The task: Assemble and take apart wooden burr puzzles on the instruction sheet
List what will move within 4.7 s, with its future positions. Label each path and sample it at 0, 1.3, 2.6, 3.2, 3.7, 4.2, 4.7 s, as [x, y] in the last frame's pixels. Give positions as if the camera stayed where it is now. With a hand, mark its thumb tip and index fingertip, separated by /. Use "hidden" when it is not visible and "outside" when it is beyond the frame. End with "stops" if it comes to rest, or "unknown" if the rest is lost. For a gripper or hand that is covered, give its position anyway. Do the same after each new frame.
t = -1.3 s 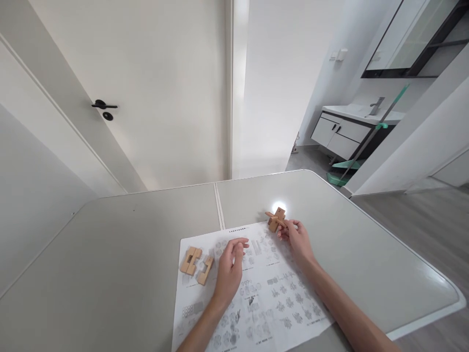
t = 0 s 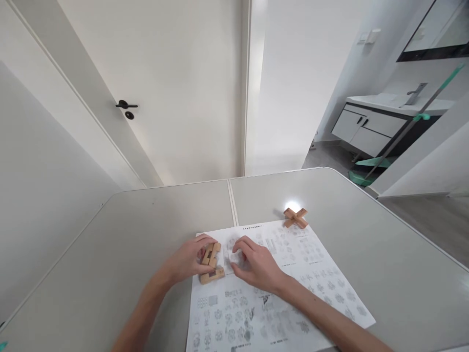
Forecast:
light notched wooden block: [207, 255] [240, 252] [242, 253] [245, 259] [246, 259] [245, 256] [237, 245]
light notched wooden block: [215, 254] [255, 231] [243, 253] [248, 252] [249, 253] [243, 251] [235, 241]
light wooden block marked G: [212, 276] [212, 276] [212, 276] [212, 276] [212, 276] [233, 264] [250, 254]
left hand: [214, 269]/[219, 250] [249, 270]/[244, 241] [254, 269]/[245, 240] [241, 250]/[246, 247] [241, 249]/[243, 252] [254, 271]/[248, 248] [246, 257]/[235, 236]
right hand: [233, 265]/[233, 256] [263, 234]/[257, 230] [251, 258]/[248, 251] [251, 256]/[250, 252] [251, 256]/[249, 253] [251, 252]/[249, 249] [253, 261]/[254, 260]

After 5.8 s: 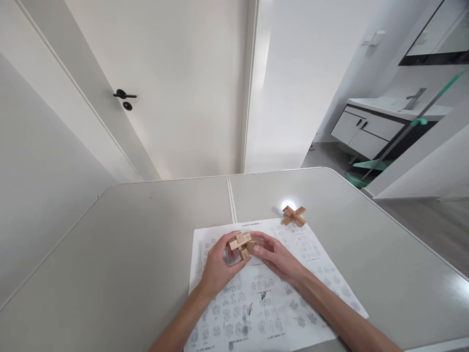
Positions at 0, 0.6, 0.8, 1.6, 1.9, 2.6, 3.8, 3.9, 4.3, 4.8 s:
light notched wooden block: [243, 245] [246, 250] [246, 251] [278, 220] stops
left hand: [248, 257]/[242, 235] [254, 265]/[246, 237] [253, 266]/[248, 240] [238, 243]/[238, 242] [239, 246]/[242, 249] [237, 244]/[240, 248] [215, 230]/[217, 233] stops
right hand: [256, 248]/[247, 236] [255, 246]/[248, 242] [255, 246]/[253, 255] [258, 238]/[254, 244] [263, 234]/[257, 224] [259, 240]/[257, 242] [264, 233]/[268, 242] [263, 233]/[267, 242] [264, 237]/[265, 243] [264, 239]/[267, 243]

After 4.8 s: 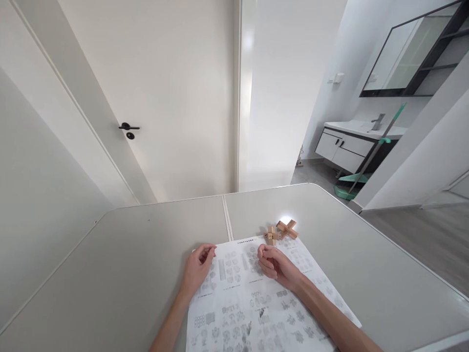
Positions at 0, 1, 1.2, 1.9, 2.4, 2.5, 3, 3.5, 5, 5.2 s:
dark wooden slat with oval slot: [287, 229] [287, 229] [287, 229] [288, 229] [293, 225] [289, 227] [244, 278] [241, 277] [239, 283] [234, 289]
dark notched wooden slat: hidden hidden hidden hidden hidden hidden hidden hidden [239, 278] [250, 289]
dark notched wooden slat: hidden hidden hidden hidden hidden hidden hidden hidden [238, 292] [243, 279]
left hand: [215, 249]/[216, 253] [196, 246]/[198, 250] [199, 248]/[200, 251] [200, 249]/[202, 253] [200, 249]/[201, 252] [200, 248]/[201, 252] [230, 307]/[255, 258] [238, 297]/[251, 261] [250, 314]/[240, 254] [256, 314]/[250, 257]
right hand: [261, 254]/[264, 258] [276, 248]/[288, 265] [292, 235]/[302, 255] [297, 230]/[293, 243] [294, 230]/[292, 244] [289, 236]/[289, 254] [252, 288]/[260, 313] [248, 286]/[251, 319] [254, 288]/[249, 290] [274, 291]/[249, 258]

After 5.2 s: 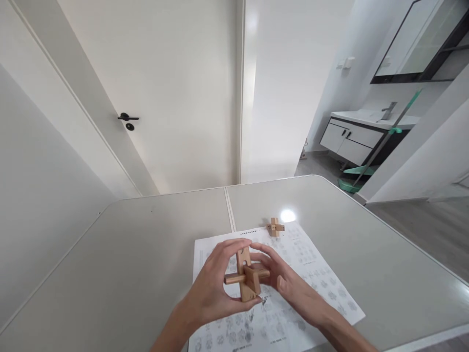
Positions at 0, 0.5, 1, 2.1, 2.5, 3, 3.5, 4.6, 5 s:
dark wooden slat with oval slot: [236, 279] [227, 268] [234, 276] [254, 272] [293, 264] [272, 287] [265, 282] [210, 256] [210, 251]
dark notched wooden slat: [253, 279] [260, 273] [253, 288] [253, 288] [253, 288] [253, 288] [255, 279] [201, 253] [200, 251]
dark notched wooden slat: [245, 269] [228, 273] [232, 280] [236, 266] [251, 275] [240, 267] hidden [196, 247] [191, 249]
left hand: [258, 303]/[252, 247] [239, 285]/[227, 240] [244, 303]/[234, 251] [236, 268]/[238, 279] [245, 276]/[246, 282] [237, 272]/[235, 282] [264, 291]/[253, 265] [207, 262]/[199, 236] [234, 263]/[235, 267]
right hand: [277, 281]/[251, 248] [257, 292]/[258, 250] [253, 283]/[242, 274] [268, 273]/[260, 282] [289, 267]/[281, 275] [275, 263]/[274, 277] [269, 264]/[263, 261] [272, 267]/[268, 268] [284, 232]/[282, 248]

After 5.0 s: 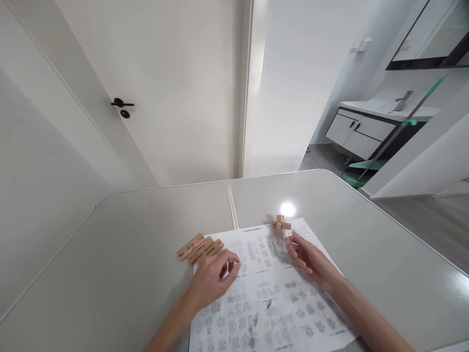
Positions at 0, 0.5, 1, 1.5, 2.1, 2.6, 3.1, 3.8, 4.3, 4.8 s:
light notched wooden block: [281, 226] [278, 220] [245, 249] [244, 248] [243, 250] [246, 253] [241, 256] [252, 272] [262, 274] [260, 275]
light wooden block marked G: hidden hidden hidden hidden hidden hidden hidden [260, 266] [270, 268] [268, 270]
left hand: [237, 264]/[238, 267] [247, 262]/[245, 270] [239, 256]/[248, 240] [242, 260]/[244, 236] [253, 266]/[244, 238] [256, 273]/[246, 237] [246, 273]/[244, 239] [259, 306]/[263, 247] [269, 304]/[273, 247] [273, 303]/[271, 251]
right hand: [291, 232]/[288, 247] [283, 217]/[285, 229] [253, 252]/[248, 273] [248, 254]/[248, 266] [252, 247]/[252, 254] [252, 253]/[249, 261] [247, 258]/[247, 265] [266, 279]/[259, 289] [273, 276]/[269, 284] [273, 277]/[254, 273]

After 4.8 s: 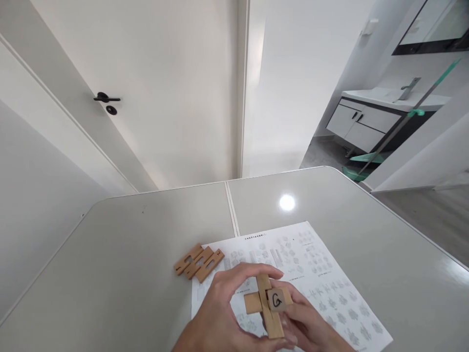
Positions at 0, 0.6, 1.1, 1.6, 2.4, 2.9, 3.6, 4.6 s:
light notched wooden block: [269, 307] [268, 297] [229, 264] [234, 274] [225, 266] stops
light notched wooden block: [254, 303] [254, 296] [268, 288] [276, 282] [241, 278] [252, 264] [237, 271] [230, 286]
light wooden block marked G: [278, 299] [270, 283] [268, 276] [275, 269] [230, 272] [232, 276] [227, 280] [218, 291]
left hand: [287, 348]/[281, 279] [276, 322]/[274, 269] [242, 273]/[228, 241] [236, 289]/[239, 260] [231, 287]/[224, 307] [234, 282]/[229, 298] [221, 294]/[207, 303] [176, 279]/[170, 293]
right hand: [284, 308]/[260, 297] [278, 298]/[262, 295] [283, 292]/[270, 297] [289, 287]/[281, 296] [243, 287]/[241, 290] [255, 273]/[263, 281] [250, 288]/[243, 281] [262, 263]/[260, 266]

